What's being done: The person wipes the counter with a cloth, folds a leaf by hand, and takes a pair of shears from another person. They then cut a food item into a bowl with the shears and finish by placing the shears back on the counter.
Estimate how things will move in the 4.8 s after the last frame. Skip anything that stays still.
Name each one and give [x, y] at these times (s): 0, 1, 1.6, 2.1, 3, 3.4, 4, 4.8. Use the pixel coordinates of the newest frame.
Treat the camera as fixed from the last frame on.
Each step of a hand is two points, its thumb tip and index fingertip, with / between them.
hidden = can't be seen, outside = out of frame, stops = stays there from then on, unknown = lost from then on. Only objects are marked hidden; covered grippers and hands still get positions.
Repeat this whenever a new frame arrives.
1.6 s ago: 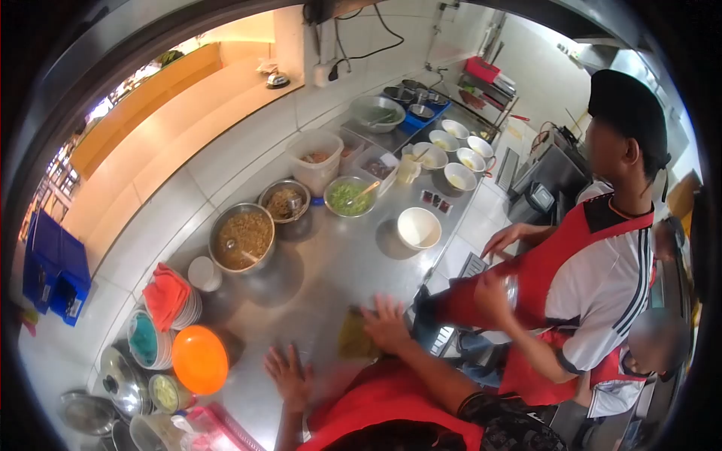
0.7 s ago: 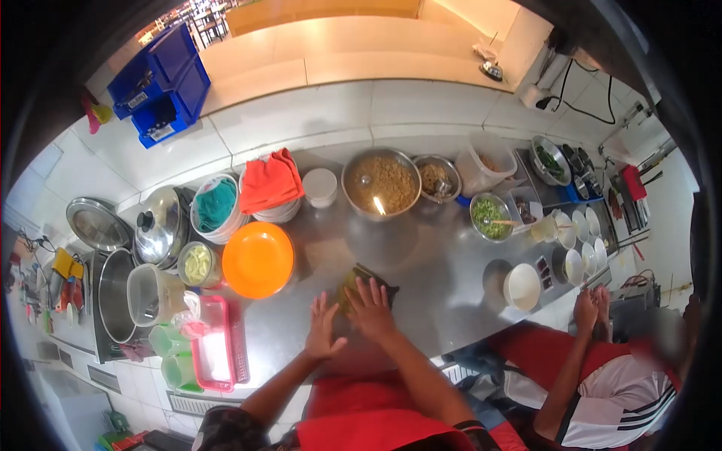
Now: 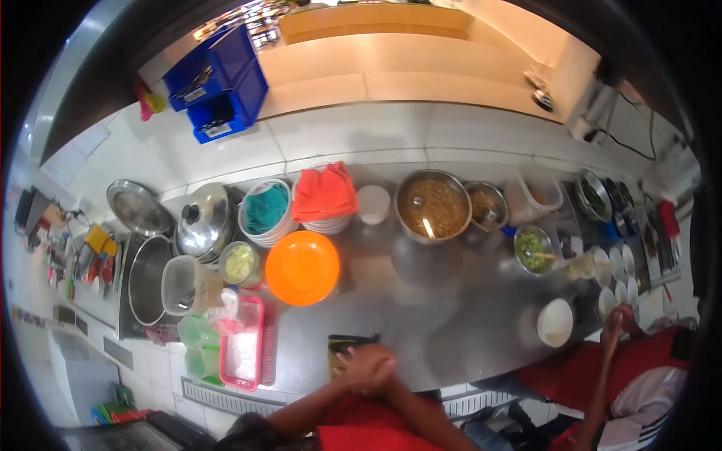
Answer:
olive green cloth: [350, 352] [499, 289] [497, 291] [496, 300] [487, 300] [488, 302] [486, 308] [496, 297]
left hand: [389, 367]/[390, 353] [490, 287]/[491, 289] [489, 281]/[490, 283] [488, 301]/[497, 288] [483, 294]/[484, 284] [490, 298]/[492, 290] [493, 306]/[497, 297] [497, 304]/[499, 299]
right hand: [356, 376]/[346, 357] [478, 304]/[495, 288] [486, 305]/[497, 296] [499, 311]/[504, 308] [498, 308]/[508, 306] [497, 305]/[510, 299] [574, 154]/[580, 148] [608, 102]/[614, 107]

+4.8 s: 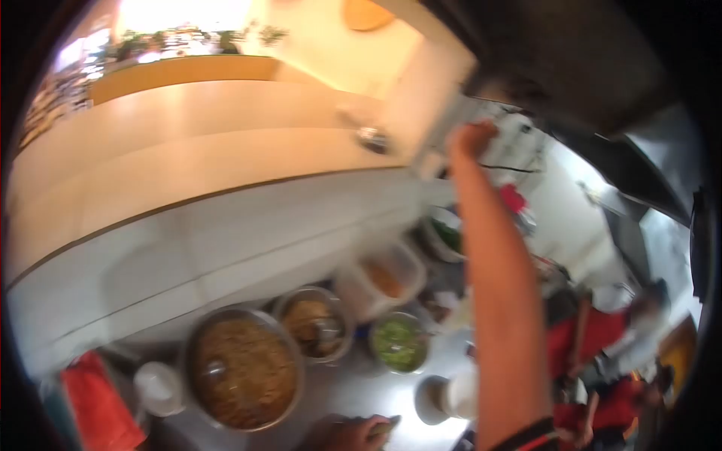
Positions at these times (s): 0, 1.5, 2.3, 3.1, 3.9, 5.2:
olive green cloth: [382, 428] [369, 433] [360, 431] [386, 412] [380, 419] [374, 423]
black-handled kitchen shears: hidden [485, 370] [569, 412] stops
left hand: [389, 438]/[386, 426] [365, 422]/[364, 405] [344, 428]/[357, 401] [371, 419]/[367, 398] [364, 413]/[362, 403] [357, 414]/[347, 404]
right hand: [474, 119]/[481, 122] [470, 399]/[463, 399] [451, 407]/[442, 389] [408, 398]/[392, 389] [406, 417]/[389, 407] [397, 402]/[389, 402]

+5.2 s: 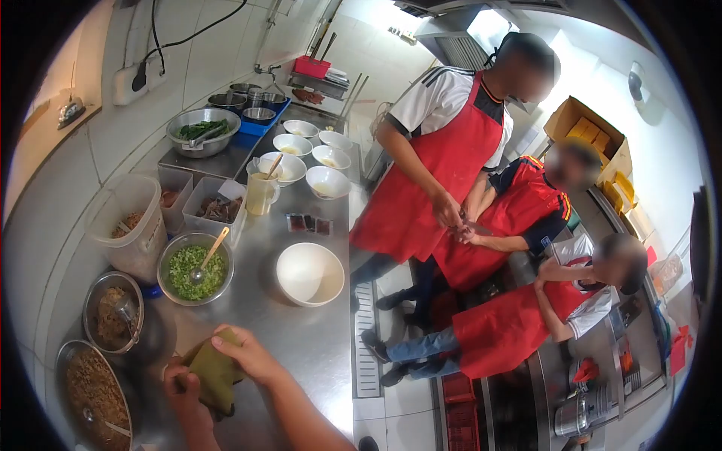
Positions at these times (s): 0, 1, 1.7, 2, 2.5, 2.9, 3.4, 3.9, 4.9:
olive green cloth: [217, 373] [219, 373] [209, 381] [213, 389] [219, 381] [221, 379] [220, 372] stops
left hand: [191, 376]/[183, 369] [200, 367]/[192, 366] [155, 368]/[162, 359] [156, 366]/[161, 359] [167, 367]/[175, 363] [174, 363]/[180, 365] [176, 360]/[177, 360] stops
right hand: [213, 336]/[211, 341] [225, 335]/[223, 340] [223, 369]/[229, 362] [222, 380]/[228, 370] [220, 363]/[224, 351] [216, 350]/[223, 339] [224, 341]/[226, 323] stops

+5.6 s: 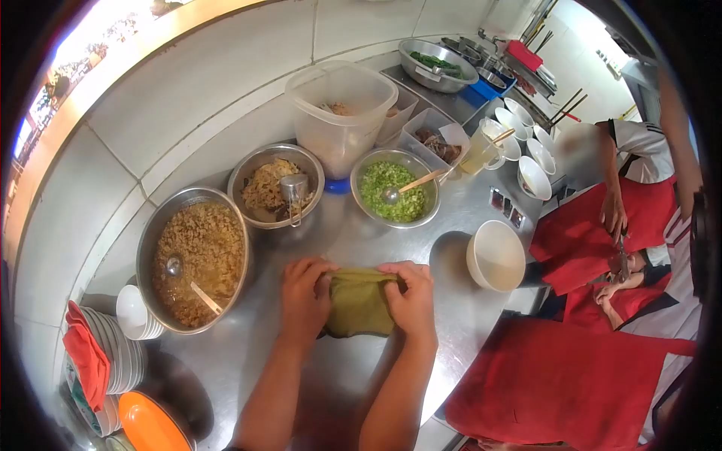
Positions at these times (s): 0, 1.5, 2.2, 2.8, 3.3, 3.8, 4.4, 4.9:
left hand: [324, 278]/[332, 268] [334, 276]/[331, 266] [326, 271]/[323, 265] [323, 268]/[311, 247] [325, 277]/[313, 257] [336, 282]/[331, 262] [339, 283]/[333, 265] [334, 286]/[330, 265]

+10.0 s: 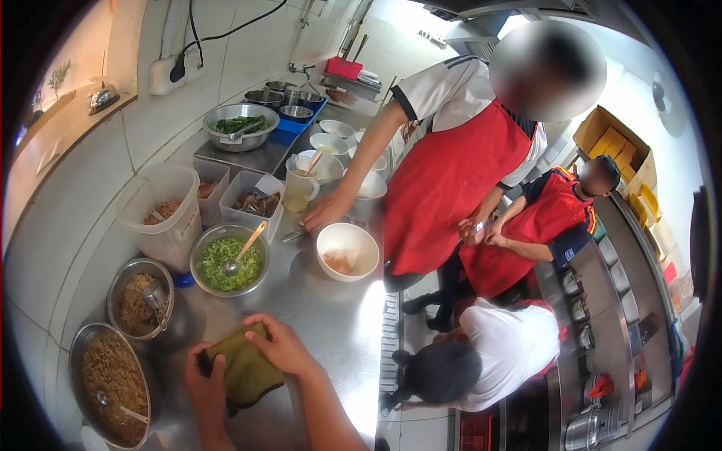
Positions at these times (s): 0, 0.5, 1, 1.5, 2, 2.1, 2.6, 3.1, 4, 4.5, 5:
olive green cloth: [246, 368] [238, 355] [256, 354] [236, 363] [206, 388] [205, 389] [228, 374] [242, 354] [252, 342] stops
left hand: [220, 361]/[212, 349] [207, 362]/[190, 345] [197, 354]/[191, 342] [187, 370]/[202, 331] [166, 360]/[195, 331] [165, 361]/[194, 331] [199, 353]/[225, 324] [220, 388]/[201, 345] [255, 373]/[236, 339] [241, 368]/[219, 340] [231, 360]/[210, 336]
right hand: [249, 335]/[249, 323] [254, 337]/[247, 315] [276, 321]/[252, 324] [328, 341]/[251, 330] [286, 349]/[226, 322] [284, 349]/[225, 322] [227, 360]/[207, 366] [262, 311]/[222, 319] [269, 316]/[248, 316] [269, 315]/[244, 313] [268, 316]/[242, 315]

